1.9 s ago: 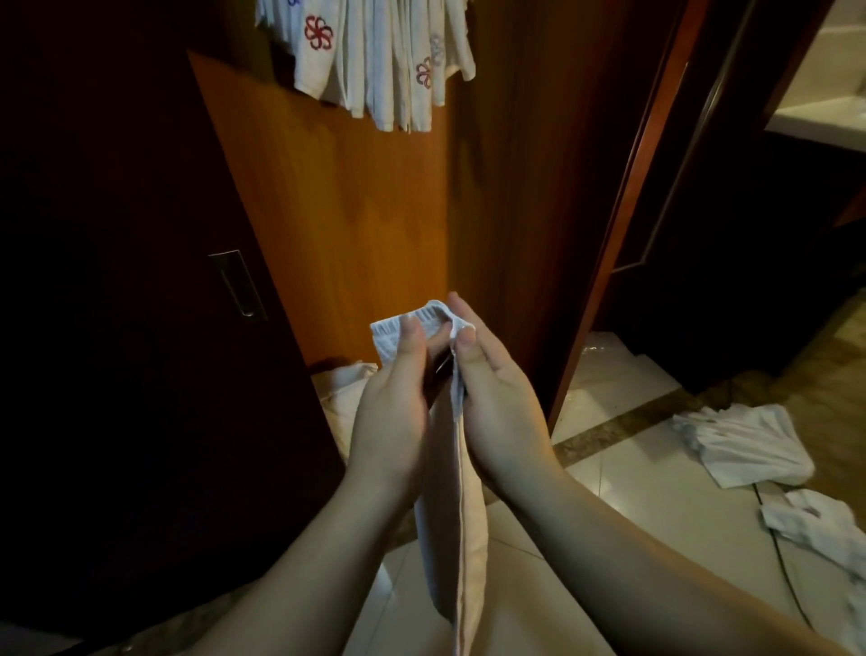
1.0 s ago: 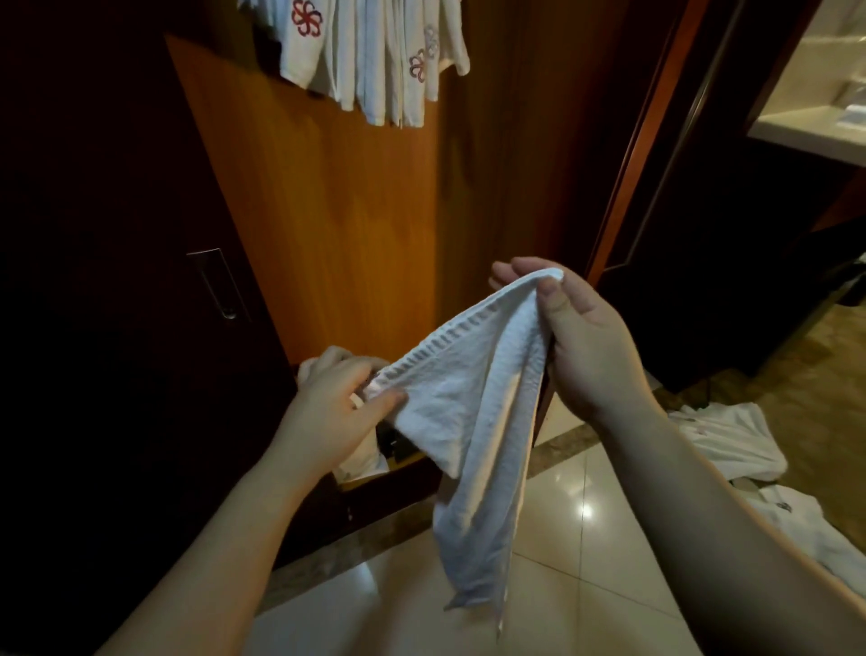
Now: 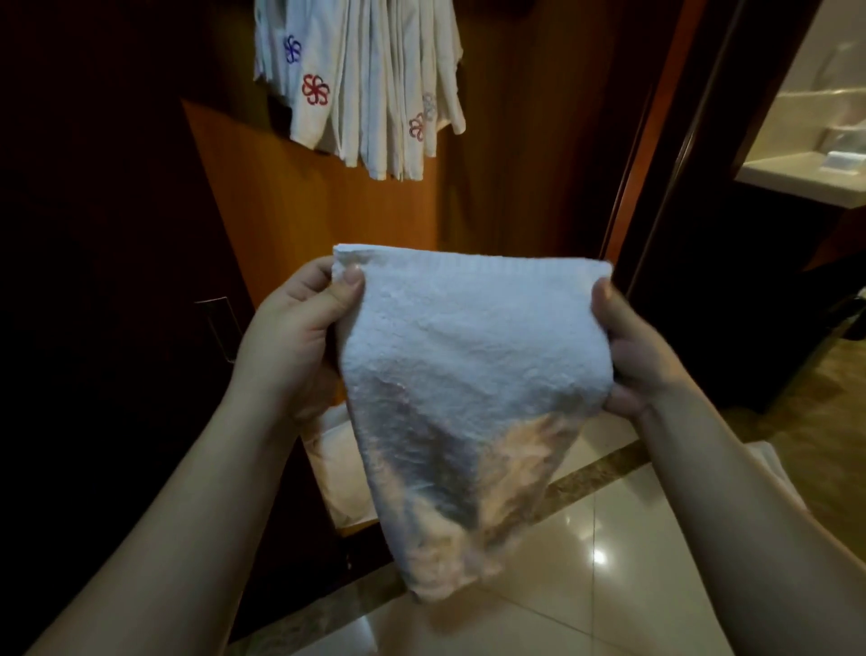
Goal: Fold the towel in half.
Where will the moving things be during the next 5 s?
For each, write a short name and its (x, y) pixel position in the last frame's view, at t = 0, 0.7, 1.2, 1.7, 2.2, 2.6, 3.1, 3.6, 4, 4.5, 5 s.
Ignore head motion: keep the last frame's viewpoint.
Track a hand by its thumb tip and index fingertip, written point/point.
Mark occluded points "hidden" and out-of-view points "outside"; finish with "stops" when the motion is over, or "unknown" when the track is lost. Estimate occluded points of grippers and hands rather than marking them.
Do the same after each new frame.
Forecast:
white towel with red flower: (467, 392) (442, 443) (439, 465) (447, 469) (457, 473) (454, 449) (451, 474) (436, 490) (476, 456) (505, 436) (495, 404)
left hand: (363, 273)/(378, 266) (367, 346)/(390, 343) (369, 390)/(391, 397) unknown
right hand: (580, 279)/(526, 281) (517, 318)/(471, 324) (522, 383)/(477, 382) unknown

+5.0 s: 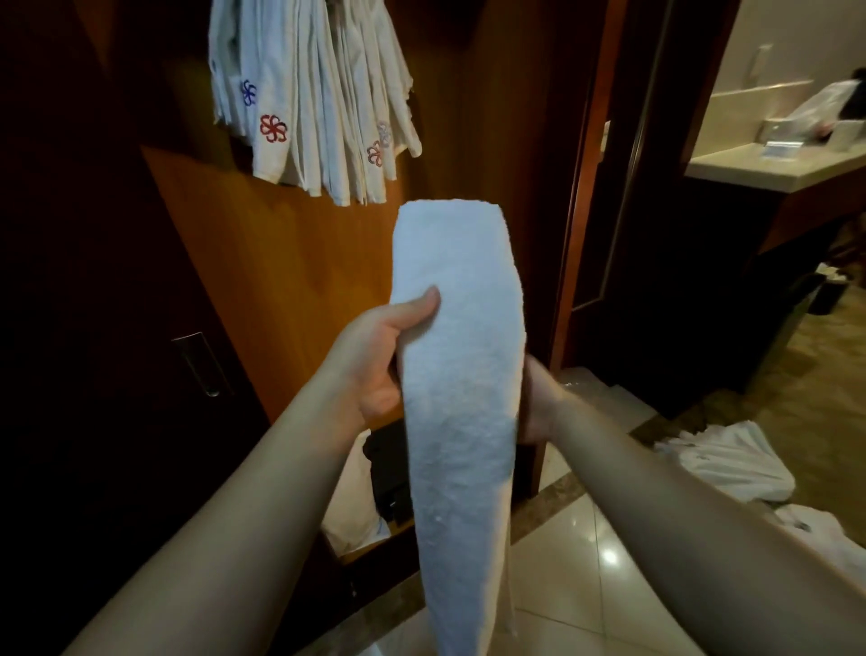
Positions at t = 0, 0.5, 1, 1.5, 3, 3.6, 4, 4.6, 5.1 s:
white towel with red flower: (460, 406) (441, 431) (443, 423) (455, 309) (367, 62) outside outside outside outside
left hand: (444, 300)/(449, 305) (385, 255)/(378, 262) (388, 247)/(398, 267) (450, 377)/(458, 359) (321, 122)/(351, 147) outside/(292, 23) outside outside outside
right hand: (484, 326)/(448, 361) (469, 416)/(431, 418) (463, 389)/(418, 397) (495, 230)/(460, 236) (433, 23)/(448, 73) outside/(435, 13) outside outside outside

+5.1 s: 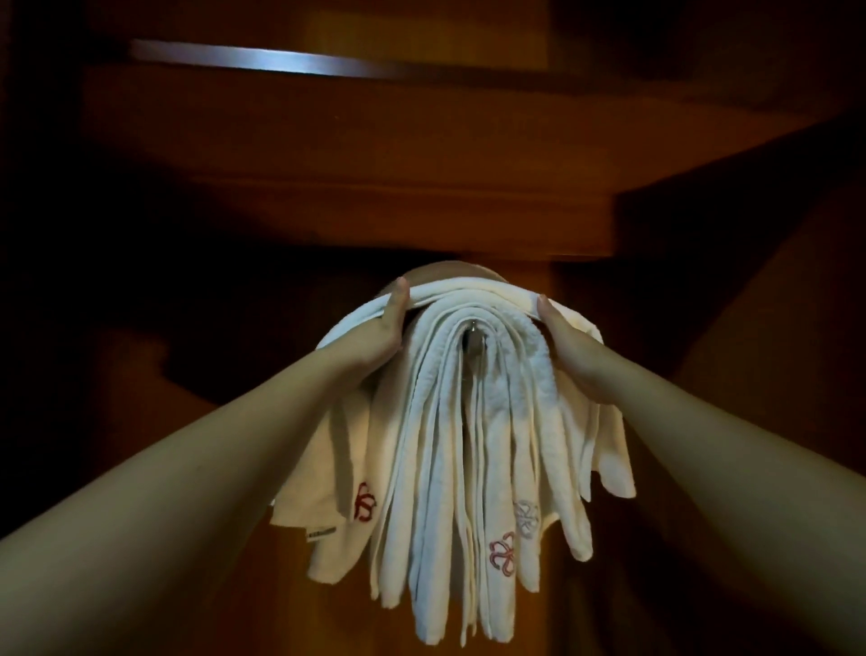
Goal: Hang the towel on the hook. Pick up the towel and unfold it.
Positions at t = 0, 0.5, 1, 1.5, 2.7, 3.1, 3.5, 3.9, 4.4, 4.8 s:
white towel with red flower: (467, 289) (421, 303) (281, 443) stops
left hand: (402, 279)/(418, 316) (321, 421)/(344, 446) outside/(308, 635) unknown
right hand: (533, 292)/(516, 321) (552, 380)/(553, 409) (505, 613)/(513, 596) unknown

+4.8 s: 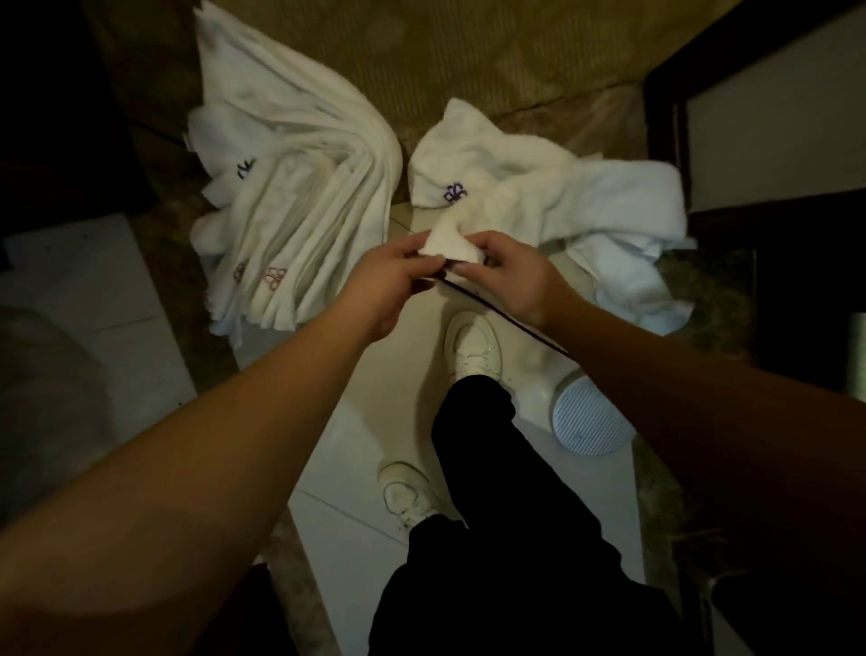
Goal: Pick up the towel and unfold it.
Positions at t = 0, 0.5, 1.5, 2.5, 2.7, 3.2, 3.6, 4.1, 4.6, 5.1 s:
white towel with dark purple flower: (562, 203) (489, 308) hidden hidden hidden hidden hidden hidden hidden hidden
left hand: (436, 266)/(444, 241) (384, 265)/(391, 270) unknown
right hand: (459, 270)/(460, 250) (497, 273)/(480, 273) unknown

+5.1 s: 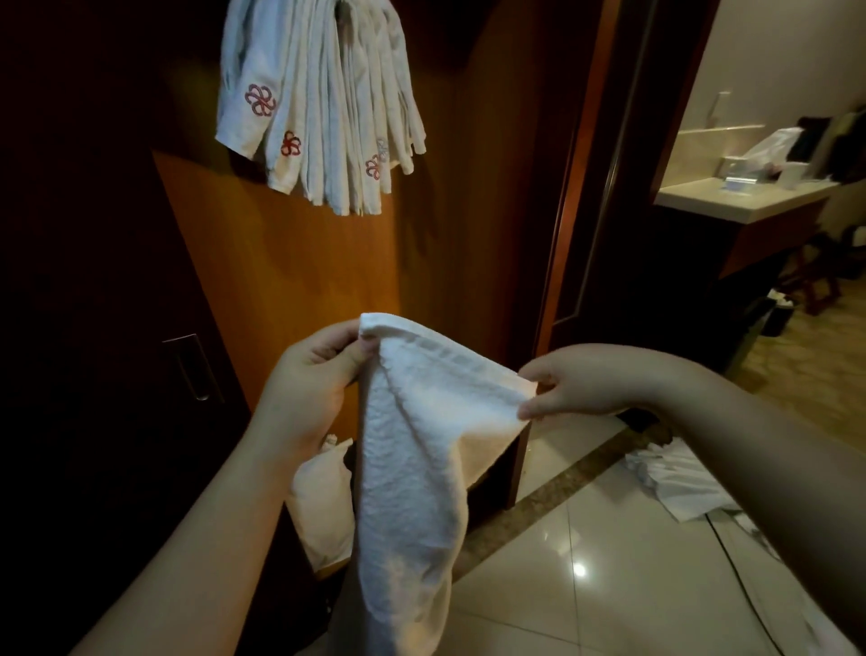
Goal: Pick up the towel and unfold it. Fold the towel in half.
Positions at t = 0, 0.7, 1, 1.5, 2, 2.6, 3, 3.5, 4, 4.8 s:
white towel with dark purple flower: (417, 467) (482, 436) (492, 454) (486, 454) (492, 450) (454, 481) (449, 490) (455, 520) (480, 494) (507, 467)
left hand: (372, 332)/(389, 315) (387, 316)/(404, 298) (399, 320)/(420, 310) (394, 316)/(405, 312) (417, 343)/(413, 333) (391, 384)/(400, 377) (411, 434)/(416, 420) (465, 454)/(472, 436) (431, 416)/(503, 424) (498, 316)/(512, 313)
right hand: (510, 412)/(513, 406) (583, 308)/(567, 302) (611, 295)/(587, 309) (617, 290)/(591, 302) (569, 355)/(529, 337) (514, 381)/(491, 394) (479, 433)/(469, 420) (467, 443)/(441, 418) (489, 410)/(464, 408) (539, 254)/(479, 270)

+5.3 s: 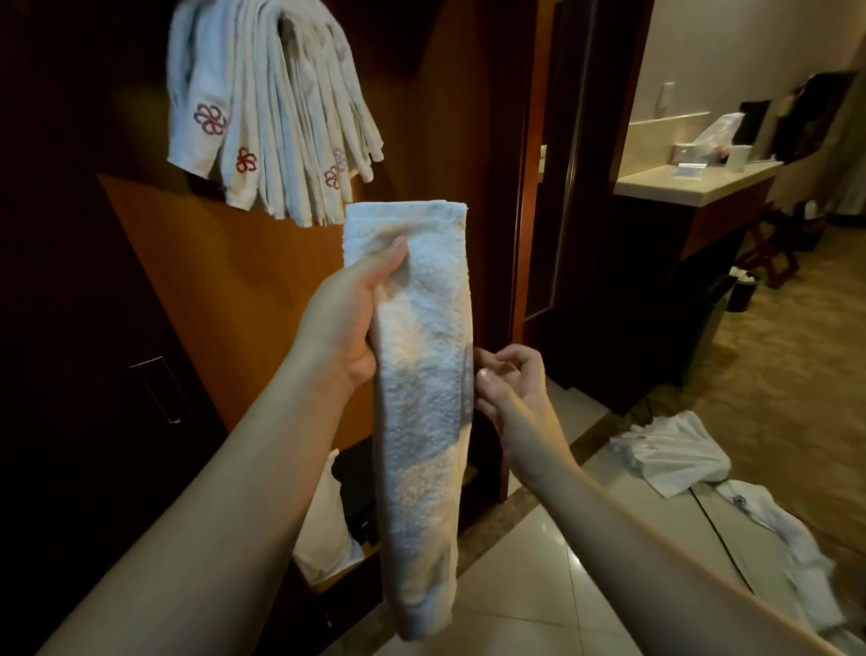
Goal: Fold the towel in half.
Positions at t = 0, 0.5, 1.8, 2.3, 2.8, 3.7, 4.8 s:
white towel with dark purple flower: (422, 406) (425, 401) (446, 439) (474, 433) (467, 335) (478, 348) (489, 329)
left hand: (409, 247)/(416, 252) (398, 218)/(398, 220) (388, 251)/(379, 265) (404, 298)/(411, 322) (475, 367)/(454, 332) (493, 385)/(479, 378) (405, 381)/(408, 372)
right hand: (477, 376)/(488, 353) (460, 356)/(447, 367) (461, 453)/(426, 455) (472, 338)/(441, 359) (469, 287)/(445, 302) (453, 287)/(455, 314) (507, 266)/(501, 286)

